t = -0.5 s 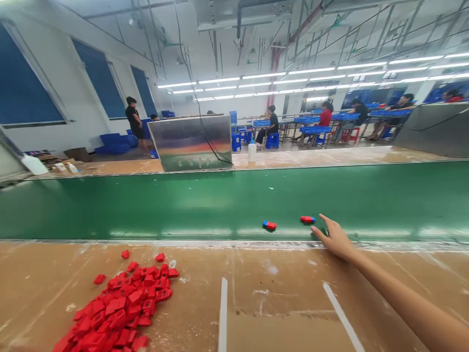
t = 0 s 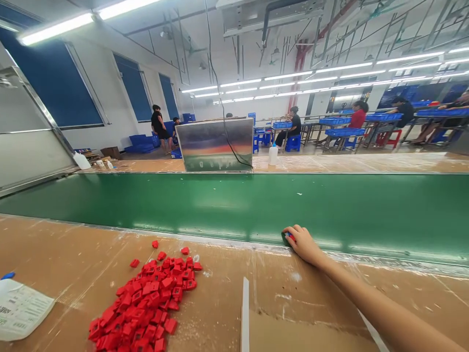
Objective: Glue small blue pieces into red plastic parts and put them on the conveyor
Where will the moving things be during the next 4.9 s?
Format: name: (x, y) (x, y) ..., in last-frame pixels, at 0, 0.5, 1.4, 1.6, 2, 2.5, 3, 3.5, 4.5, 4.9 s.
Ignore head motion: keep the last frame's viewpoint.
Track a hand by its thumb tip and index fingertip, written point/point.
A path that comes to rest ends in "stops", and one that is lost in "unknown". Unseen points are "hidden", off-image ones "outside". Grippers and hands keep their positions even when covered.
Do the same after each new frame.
red part with blue tip: hidden hidden outside (388, 351) outside outside outside outside outside outside
red part with blue tip: (289, 237) (272, 279) (297, 277) stops
right hand: (284, 236)/(283, 233) (265, 273)/(262, 266) (377, 345)/(367, 331) (368, 328)/(368, 329) (386, 345)/(379, 343) outside outside outside outside outside

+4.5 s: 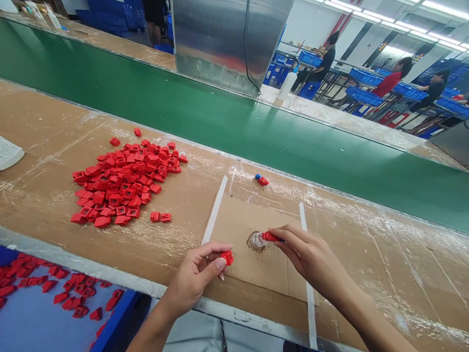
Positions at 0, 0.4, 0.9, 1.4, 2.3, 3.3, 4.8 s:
red part with blue tip: (270, 237) (270, 238) (271, 241) (276, 235) (272, 242) (292, 262) (269, 239)
right hand: (280, 241)/(268, 236) (279, 242)/(269, 240) (278, 244)/(269, 244) (282, 240)/(274, 234) (279, 243)/(270, 242) (300, 259)/(277, 256) (273, 244)/(267, 239)

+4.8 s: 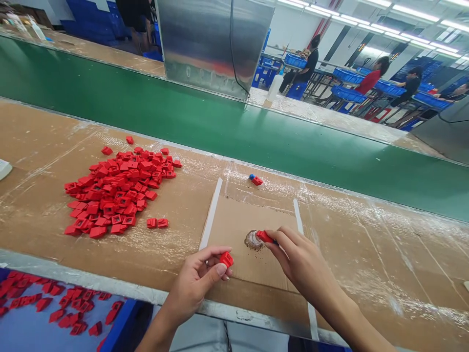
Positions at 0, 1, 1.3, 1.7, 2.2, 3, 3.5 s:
red part with blue tip: (265, 237) (286, 239) (282, 239) (246, 260) (239, 264) (238, 266) (237, 269)
left hand: (227, 265)/(232, 252) (222, 260)/(231, 249) (221, 261)/(230, 248) (228, 266)/(231, 253) (228, 266)/(231, 256) (229, 268)/(232, 256) (230, 269)/(235, 261)
right hand: (269, 241)/(263, 237) (292, 239)/(283, 231) (290, 238)/(282, 228) (253, 267)/(247, 249) (245, 269)/(240, 254) (243, 272)/(237, 260) (240, 275)/(232, 271)

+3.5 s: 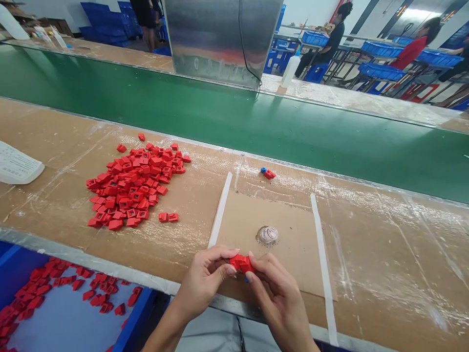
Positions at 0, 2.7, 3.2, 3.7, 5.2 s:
white glue bottle with blue nozzle: (16, 165) hidden hidden (159, 210) (250, 237)

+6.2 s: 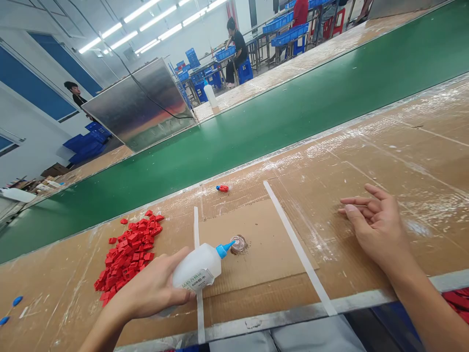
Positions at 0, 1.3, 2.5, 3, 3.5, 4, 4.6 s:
right hand: (343, 207)/(361, 187) (343, 208)/(356, 188) (343, 207)/(352, 188) (342, 206)/(351, 189) stops

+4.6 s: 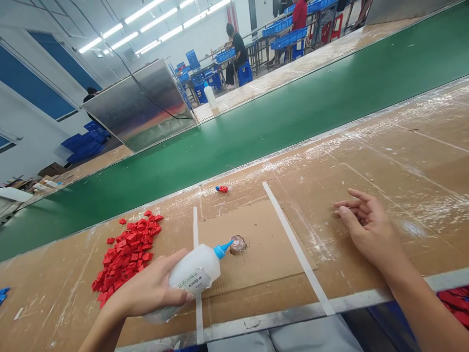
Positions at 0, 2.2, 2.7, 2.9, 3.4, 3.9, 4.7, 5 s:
red part with blue tip: (222, 189) (222, 189) (222, 189) (222, 189) (222, 189) (235, 191) (284, 208) (279, 217)
white glue bottle with blue nozzle: (195, 272) (13, 320) (13, 320) (13, 320) (13, 320) (13, 320) hidden hidden
red hollow plastic block: hidden (150, 298) (153, 290) (146, 300) (195, 274) (199, 285) stops
left hand: (188, 292)/(199, 262) (60, 321)/(65, 314) (151, 296)/(159, 285) (147, 302)/(152, 295) (189, 280)/(196, 264) (193, 291)/(200, 275) stops

